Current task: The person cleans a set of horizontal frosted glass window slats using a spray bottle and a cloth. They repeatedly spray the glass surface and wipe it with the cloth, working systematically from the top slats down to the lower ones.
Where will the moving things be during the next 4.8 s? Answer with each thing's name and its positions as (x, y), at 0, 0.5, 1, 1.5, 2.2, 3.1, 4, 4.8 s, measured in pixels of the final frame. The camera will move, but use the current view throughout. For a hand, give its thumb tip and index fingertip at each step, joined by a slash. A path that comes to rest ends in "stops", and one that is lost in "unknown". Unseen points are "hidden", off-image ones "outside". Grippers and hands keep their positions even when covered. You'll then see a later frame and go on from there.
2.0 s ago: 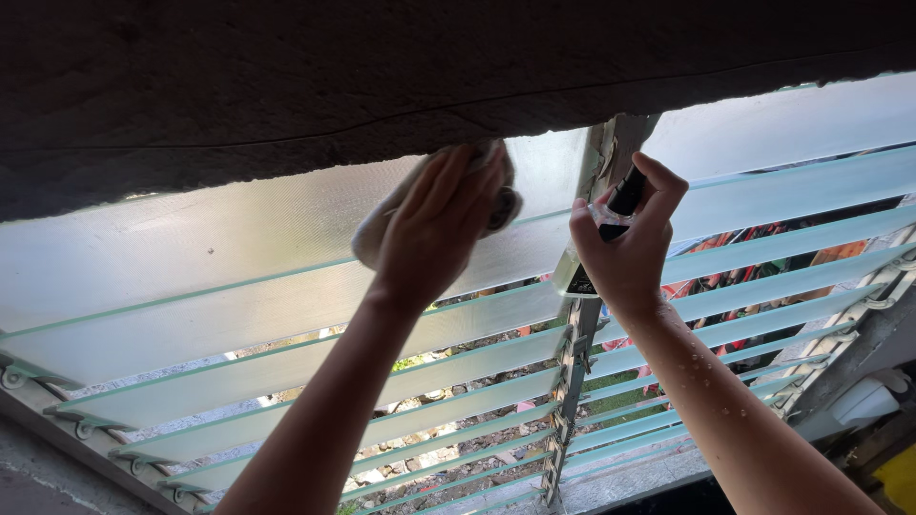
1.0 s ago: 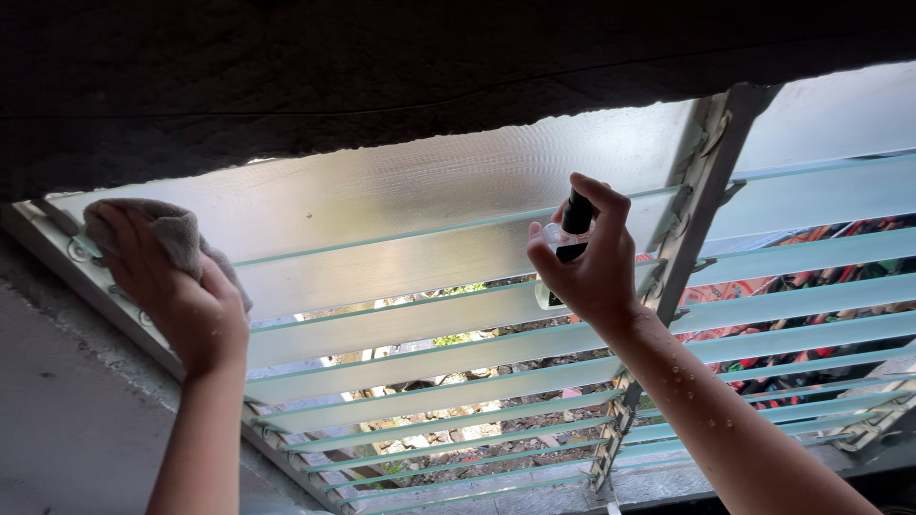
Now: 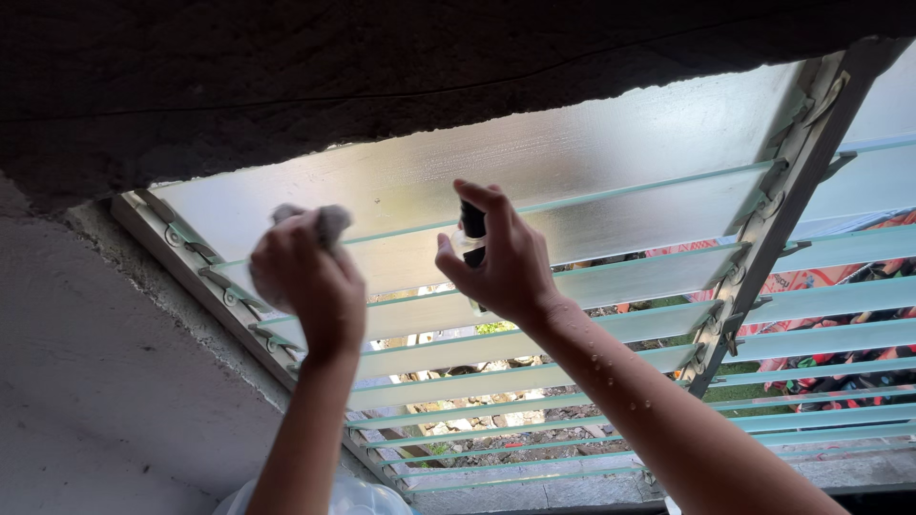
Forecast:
gray cleaning cloth: (296, 249) (359, 232) (217, 237) (262, 222) (272, 219) (256, 248) (176, 274) (303, 214)
clear spray bottle with black label: (474, 255) (511, 243) (470, 258) (479, 250) (487, 254) (426, 272) (313, 279) (531, 251)
left hand: (332, 227)/(322, 211) (390, 228)/(389, 212) (238, 244)/(205, 221) (285, 227)/(217, 217) (305, 202)/(232, 204) (265, 258)/(230, 220) (185, 282)/(114, 277) (336, 220)/(289, 190)
right hand: (442, 239)/(460, 187) (478, 229)/(505, 176) (440, 251)/(454, 198) (446, 238)/(467, 185) (456, 241)/(474, 192) (393, 261)/(397, 212) (289, 281)/(296, 229) (500, 231)/(526, 190)

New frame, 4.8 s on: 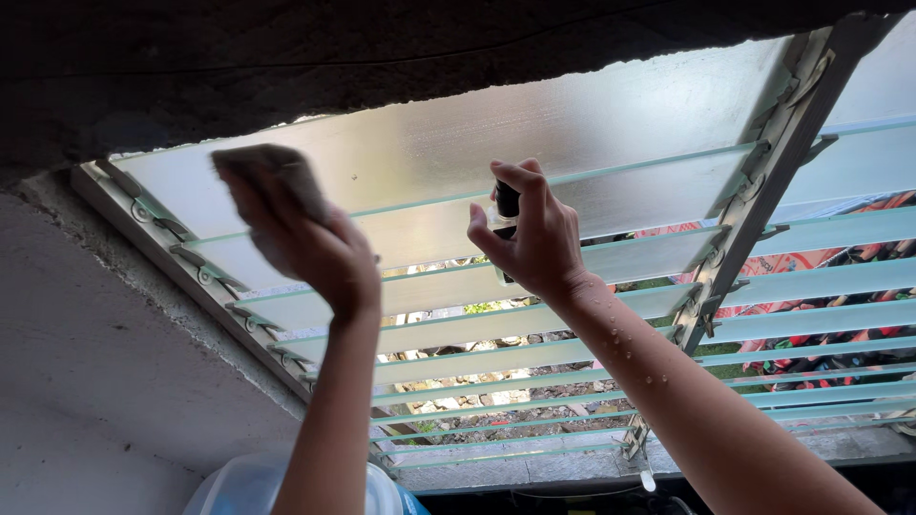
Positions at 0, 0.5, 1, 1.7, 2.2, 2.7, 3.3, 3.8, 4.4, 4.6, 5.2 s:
gray cleaning cloth: (275, 193) (202, 200) (299, 196) (430, 186) (304, 197) (479, 167) (658, 144) (465, 162) (346, 176) (412, 161) (607, 143)
clear spray bottle with black label: (507, 230) (503, 235) (530, 235) (567, 230) (574, 235) (594, 230) (742, 217) (741, 219) (670, 214) (689, 207) (707, 211)
left hand: (310, 199)/(259, 168) (225, 213)/(182, 173) (337, 191)/(287, 167) (467, 198)/(436, 155) (333, 207)/(273, 177) (522, 177)/(488, 131) (711, 161)/(730, 101) (493, 191)/(494, 140) (382, 173)/(331, 148) (466, 163)/(407, 130) (670, 162)/(658, 99)
right hand: (476, 211)/(501, 169) (474, 211)/(494, 173) (500, 216)/(523, 176) (538, 209)/(562, 167) (545, 216)/(559, 176) (566, 207)/(588, 163) (715, 185)/(783, 138) (717, 184)/(775, 135) (643, 183)/(689, 136) (661, 176)/(707, 131) (678, 181)/(729, 130)

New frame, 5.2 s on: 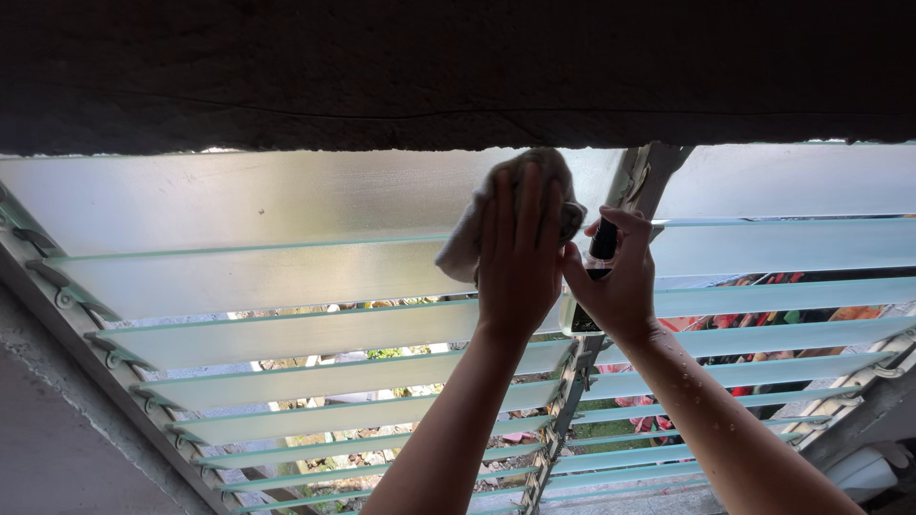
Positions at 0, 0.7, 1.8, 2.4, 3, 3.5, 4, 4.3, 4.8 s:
gray cleaning cloth: (512, 212) (356, 215) (550, 189) (422, 181) (427, 186) (527, 184) (395, 188) (296, 190) (181, 202)
clear spray bottle with black label: (591, 276) (592, 282) (618, 271) (586, 265) (579, 272) (583, 263) (514, 248) (465, 244) (426, 245)
left hand: (563, 233)/(551, 182) (393, 235)/(333, 193) (577, 221)/(596, 189) (449, 215)/(460, 170) (459, 208)/(447, 160) (553, 221)/(580, 175) (427, 219)/(429, 173) (328, 224)/(316, 172) (216, 235)/(168, 175)
right hand: (569, 249)/(605, 212) (566, 257)/(598, 223) (596, 240)/(637, 203) (570, 228)/(611, 199) (550, 253)/(609, 196) (552, 240)/(615, 191) (489, 237)/(529, 177) (437, 233)/(475, 169) (398, 236)/(429, 176)

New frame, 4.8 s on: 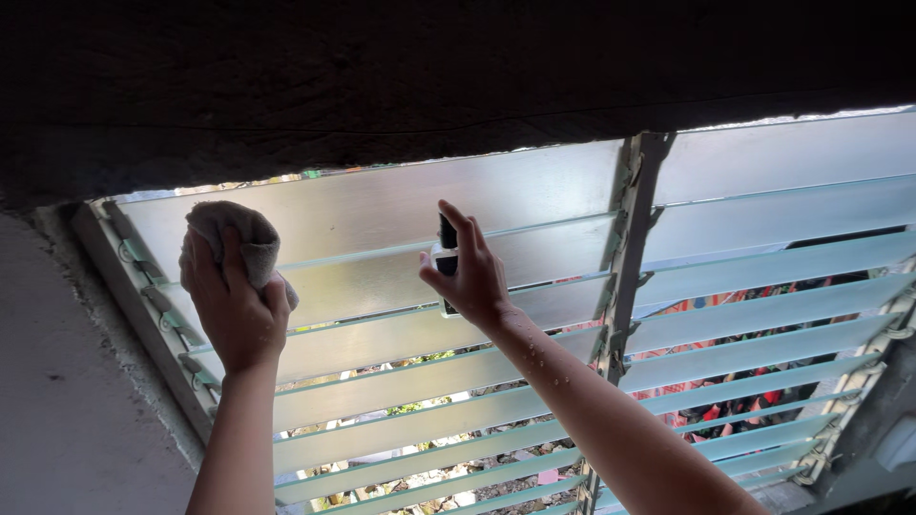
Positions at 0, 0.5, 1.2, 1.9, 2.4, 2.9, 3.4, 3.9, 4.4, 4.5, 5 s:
gray cleaning cloth: (236, 250) (260, 246) (430, 243) (504, 241) (541, 269) (491, 237) (479, 363) (492, 384) (483, 369) (486, 377) (480, 421)
clear spray bottle with black label: (448, 266) (453, 268) (550, 276) (615, 306) (620, 326) (623, 335) (630, 393) (620, 425) (618, 417) stops
left hand: (266, 276)/(225, 228) (300, 261)/(262, 223) (459, 267)/(452, 225) (532, 258)/(545, 229) (569, 295)/(583, 272) (519, 258)/(517, 226) (496, 349)/(472, 342) (449, 325)/(483, 341) (441, 309)/(474, 324) (451, 323)/(474, 340) (440, 368)/(466, 387)
right hand: (422, 260)/(445, 204) (425, 261)/(446, 204) (527, 259)/(566, 209) (590, 283)/(628, 247) (599, 308)/(644, 267) (610, 308)/(648, 279) (631, 324)/(641, 339) (591, 358)/(604, 356) (592, 352)/(597, 346) (593, 349)/(598, 345) (597, 356)/(598, 350)

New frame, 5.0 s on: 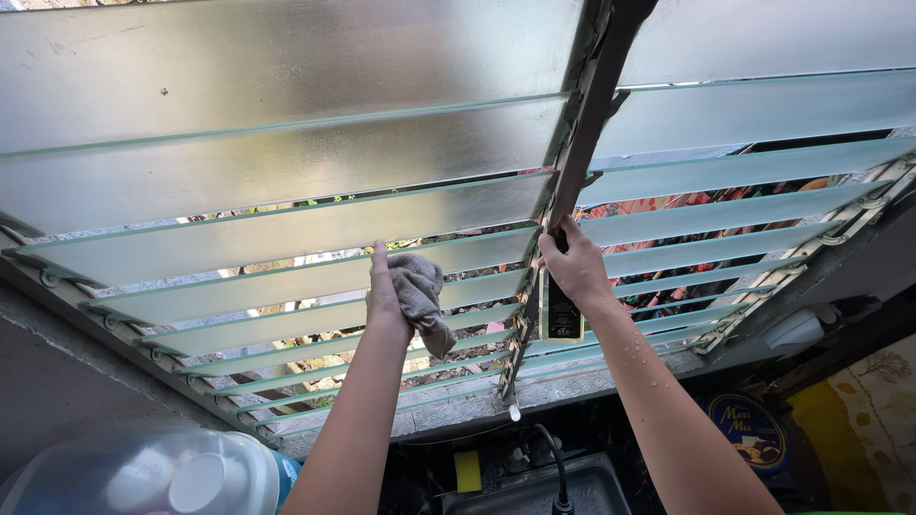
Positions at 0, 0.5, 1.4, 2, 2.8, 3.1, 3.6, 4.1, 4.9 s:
gray cleaning cloth: (418, 296) (418, 289) (418, 287) (434, 322) (428, 322) (428, 324) (428, 330) (429, 338) (429, 343)
clear spray bottle with black label: (561, 292) (558, 292) (559, 300) (562, 305) (565, 342) (563, 350) (563, 366) (558, 379) (566, 383)
frosted glass window slat: (286, 164) (286, 164) (286, 164) (286, 164) (286, 164) (286, 164) (300, 174) (303, 176) (306, 179)
frosted glass window slat: (289, 233) (289, 233) (289, 233) (289, 233) (289, 233) (289, 233) (304, 243) (306, 248) (307, 250)
frosted glass window slat: (308, 280) (308, 280) (308, 280) (308, 280) (308, 280) (308, 280) (326, 291) (326, 297) (324, 299)
frosted glass window slat: (322, 318) (322, 318) (322, 318) (322, 318) (322, 318) (322, 318) (334, 324) (336, 331) (336, 334)
metal window lever: hidden hidden hidden hidden (560, 265) (560, 270) (563, 277) (564, 290) (565, 304)
left hand: (375, 243)/(405, 262) (381, 241)/(402, 255) (384, 238)/(401, 253) (395, 276)/(426, 287) (400, 288)/(408, 295) (398, 291)/(404, 297) (401, 299)/(404, 303) (402, 307)/(409, 313) (406, 309)/(413, 312)
right hand: (543, 234)/(545, 228) (547, 233)/(546, 224) (551, 240)/(547, 238) (555, 246)/(549, 234) (559, 284)/(559, 262) (560, 290)/(560, 269) (561, 305)/(562, 278) (562, 323)/(564, 291) (559, 312)/(557, 301)

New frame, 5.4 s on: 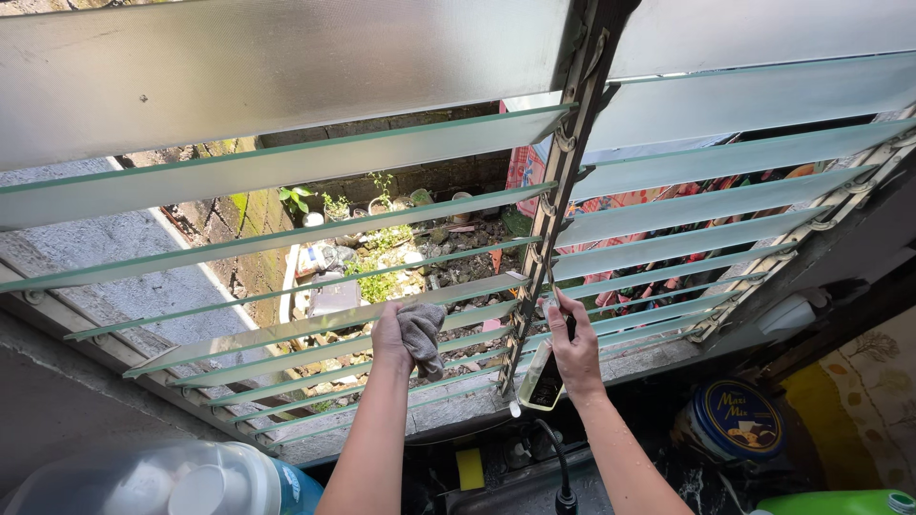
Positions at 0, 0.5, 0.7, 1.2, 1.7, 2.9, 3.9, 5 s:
gray cleaning cloth: (421, 335) (418, 335) (415, 335) (416, 343) (418, 342) (415, 385) (428, 415) (424, 386)
clear spray bottle with black label: (545, 366) (537, 364) (543, 373) (534, 376) (540, 375) (533, 401) (518, 443) (510, 442)
frosted glass window slat: (323, 322) (324, 323) (323, 321) (326, 327) (328, 324) (350, 317) stops
left hand: (399, 302)/(405, 302) (399, 307)/(394, 295) (397, 305)/(391, 294) (400, 312)/(392, 296) (401, 312)/(393, 294) (394, 342)/(397, 345) (401, 374)/(419, 383) (404, 366)/(408, 367)
right hand: (550, 310)/(548, 296) (548, 313)/(549, 299) (548, 310)/(547, 313) (544, 314)/(543, 322) (545, 313)/(545, 320) (536, 342)/(540, 342) (515, 397)/(522, 396) (505, 398)/(510, 394)

